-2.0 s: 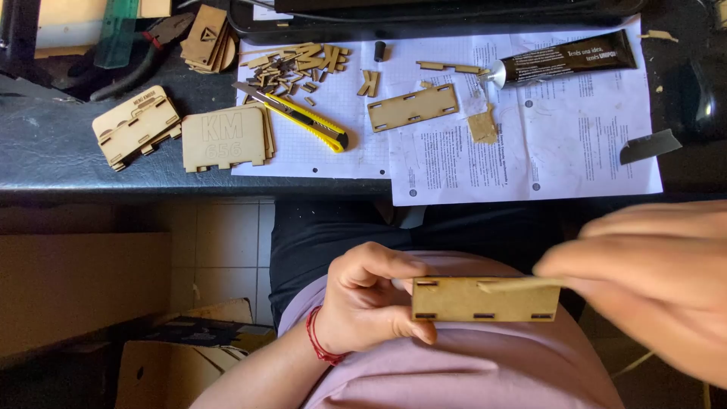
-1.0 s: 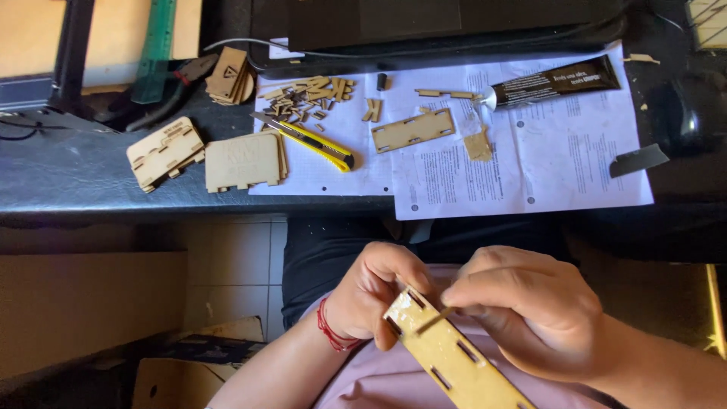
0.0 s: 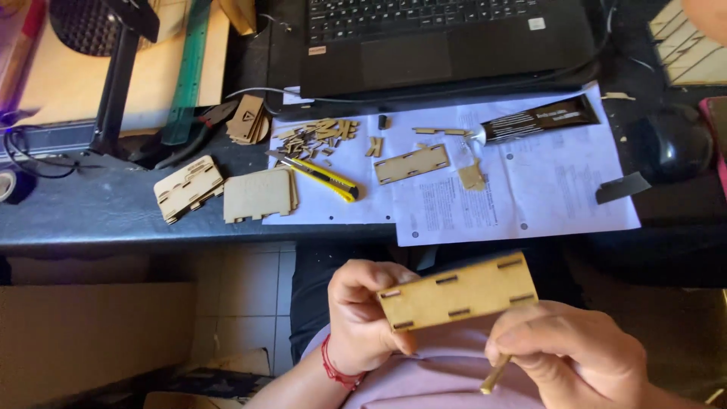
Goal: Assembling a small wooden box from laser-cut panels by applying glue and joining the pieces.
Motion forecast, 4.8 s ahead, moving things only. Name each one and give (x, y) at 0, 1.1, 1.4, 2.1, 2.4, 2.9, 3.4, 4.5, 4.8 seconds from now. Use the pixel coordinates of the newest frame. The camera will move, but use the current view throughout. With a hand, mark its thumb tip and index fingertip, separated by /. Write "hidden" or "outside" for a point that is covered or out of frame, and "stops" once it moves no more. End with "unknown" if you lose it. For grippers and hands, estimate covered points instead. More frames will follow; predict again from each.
slotted rectangular wooden panel: (458, 293) (437, 372) (441, 376) (442, 368) (446, 366) (443, 356) (433, 329) (415, 288) (416, 282)
thin wooden glue stick: (495, 373) (453, 341) (419, 329) (417, 317) (425, 328) (440, 342) (449, 351) (492, 323) (534, 244)
left hand: (405, 347)/(381, 286) (371, 346)/(416, 300) (379, 361)/(427, 310) (382, 347)/(424, 296) (388, 348)/(429, 296) (389, 332)/(433, 293) (380, 300)/(422, 269) (362, 280)/(385, 244) (366, 305)/(363, 255)
right hand: (525, 354)/(504, 343) (509, 338)/(480, 312) (450, 324)/(452, 313) (452, 318)/(446, 304) (465, 324)/(456, 315) (480, 331)/(468, 326) (483, 339)/(474, 332) (521, 311)/(505, 296) (572, 243)/(547, 227)

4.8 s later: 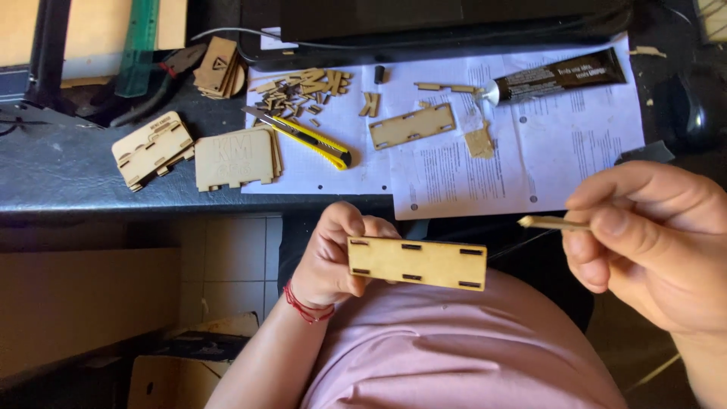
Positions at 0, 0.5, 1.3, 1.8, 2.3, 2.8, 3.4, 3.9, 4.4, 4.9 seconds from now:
slotted rectangular wooden panel: (417, 264) (410, 233) (439, 180) (468, 270) (471, 291) (469, 303) (466, 305) stops
thin wooden glue stick: (557, 224) (586, 199) (582, 200) (475, 241) (452, 236) (447, 245) (469, 259) (442, 250) (438, 258) (447, 259)
left hand: (360, 289)/(357, 232) (366, 266)/(349, 216) (401, 211)/(393, 171) (400, 276)/(413, 224) (396, 289)/(417, 237) (392, 296)/(421, 245) (390, 297)/(420, 247) stops
right hand: (603, 225)/(573, 205) (619, 204)/(596, 192) (621, 209)/(600, 194) (515, 223)/(501, 217) (496, 212)/(477, 216) (485, 220)/(474, 232) (509, 240)/(500, 252) (485, 223)/(473, 241) (483, 236)/(468, 246) (487, 242)/(478, 252)

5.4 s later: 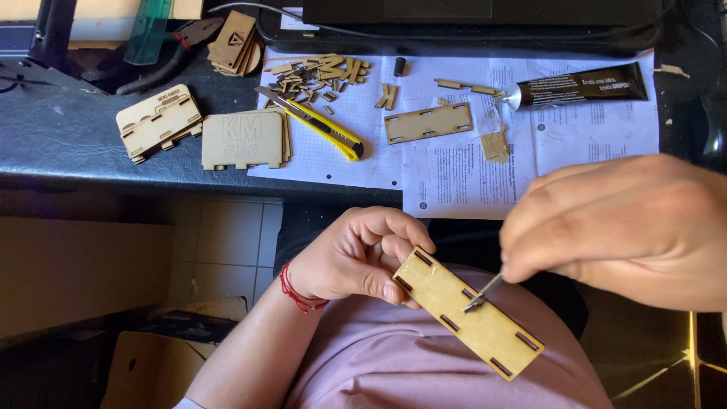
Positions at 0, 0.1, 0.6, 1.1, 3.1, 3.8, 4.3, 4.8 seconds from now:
slotted rectangular wooden panel: (468, 314) (469, 312) (468, 311) (468, 320) (433, 164) stops
slotted rectangular wooden panel: (428, 123) (428, 123) (428, 123) (428, 123) (428, 123) (438, 124) (438, 122) (456, 106)
thin wooden glue stick: (485, 292) (487, 272) (474, 264) (458, 277) hidden (554, 150) (551, 152) (543, 147)
left hand: (393, 300)/(427, 251) (395, 300)/(427, 251) (398, 303)/(431, 253) (394, 307)/(430, 260) (402, 210)/(382, 172) (432, 133)/(424, 94) (448, 127)/(427, 105) (462, 113)/(452, 110)
right hand: (524, 267)/(509, 275) (526, 262)/(508, 266) (515, 256)/(504, 260) (502, 246)/(486, 255) unknown

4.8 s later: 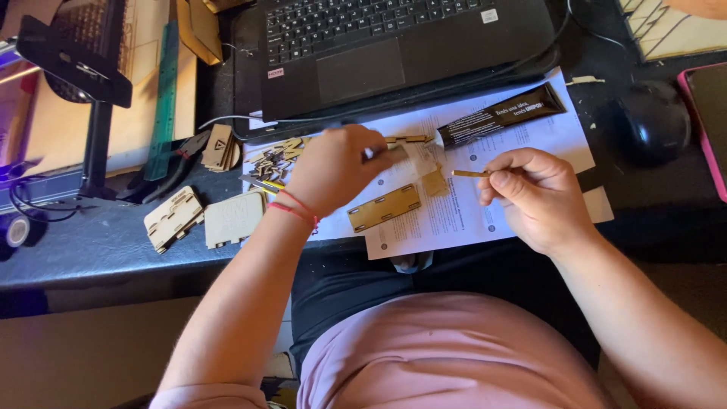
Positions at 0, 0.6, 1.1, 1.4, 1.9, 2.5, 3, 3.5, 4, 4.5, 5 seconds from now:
slotted rectangular wooden panel: (384, 158) (313, 168) (292, 198) (351, 205) (142, 145) (249, 231) (242, 252) (316, 231) (389, 202) stops
thin wooden glue stick: (473, 174) (482, 168) (485, 162) (491, 168) (488, 174) (522, 115) (496, 139) (481, 152) (464, 138) stops
left hand: (389, 163)/(384, 161) (322, 183)/(332, 161) (278, 216)/(316, 191) (345, 218)/(357, 183) (175, 174)/(143, 146) (276, 247)/(252, 210) (257, 261)/(245, 230) (329, 246)/(319, 208) (390, 224)/(388, 189) (393, 223)/(392, 187) (395, 223)/(395, 189)
right hand: (493, 178)/(489, 169) (501, 179)/(498, 165) (503, 173)/(500, 162) (507, 176)/(504, 165) (506, 179)/(501, 170) (600, 103)/(600, 76) (596, 108)/(574, 103) (485, 157)/(488, 149) (483, 141)/(495, 129) stops

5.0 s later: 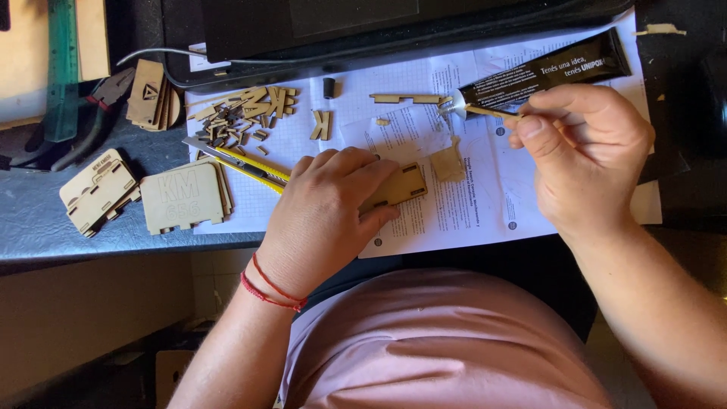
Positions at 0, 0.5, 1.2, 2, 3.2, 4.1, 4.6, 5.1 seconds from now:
thin wooden glue stick: (493, 112) (494, 112) (503, 112) (512, 115) (507, 110) (531, 165) (515, 186) (517, 254)
tabbed wooden panel engraved KM 656: (182, 198) (182, 198) (182, 198) (182, 198) (182, 198) (191, 200) (162, 189) (319, 289)
left hand: (392, 215)/(394, 172) (390, 212)/(385, 165) (371, 198)/(379, 196) (373, 203)/(379, 198) (194, 193)/(192, 184) (184, 226)/(192, 159) (178, 239)/(149, 153) (300, 287)/(321, 248)
right hand: (523, 117)/(537, 103) (525, 116)/(539, 102) (530, 119)/(548, 104) (541, 123)/(558, 106) (540, 124)/(552, 106) (552, 183)/(553, 160) (536, 206)/(533, 183) (533, 276)/(539, 246)

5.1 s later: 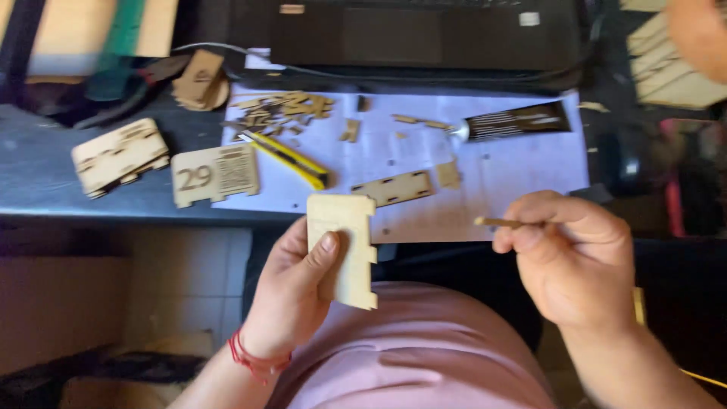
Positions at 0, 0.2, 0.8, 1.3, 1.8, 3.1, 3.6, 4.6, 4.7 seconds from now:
thin wooden glue stick: (505, 223) (510, 230) (518, 228) (515, 230) (521, 231) (526, 247) (526, 252) (543, 270) (544, 279)
tabbed wooden panel engraved KM 656: (342, 250) (379, 252) (432, 264) (435, 262) (433, 262) (439, 279) (433, 285) (439, 290) (439, 291)
left hand: (331, 241)/(345, 218) (366, 242)/(385, 225) (417, 247)/(439, 237) (423, 252)/(444, 244) (421, 253)/(443, 243) (428, 266)/(444, 260) (421, 267)/(438, 261) (426, 276)/(440, 274) (427, 277)/(443, 271)
right hand: (516, 239)/(522, 216) (531, 247)/(538, 229) (545, 257)/(560, 239) (543, 245)/(552, 241) (556, 241)/(563, 239) (565, 245)/(572, 250) (565, 258)/(571, 258) (588, 273)/(598, 276) (588, 282)/(595, 283)

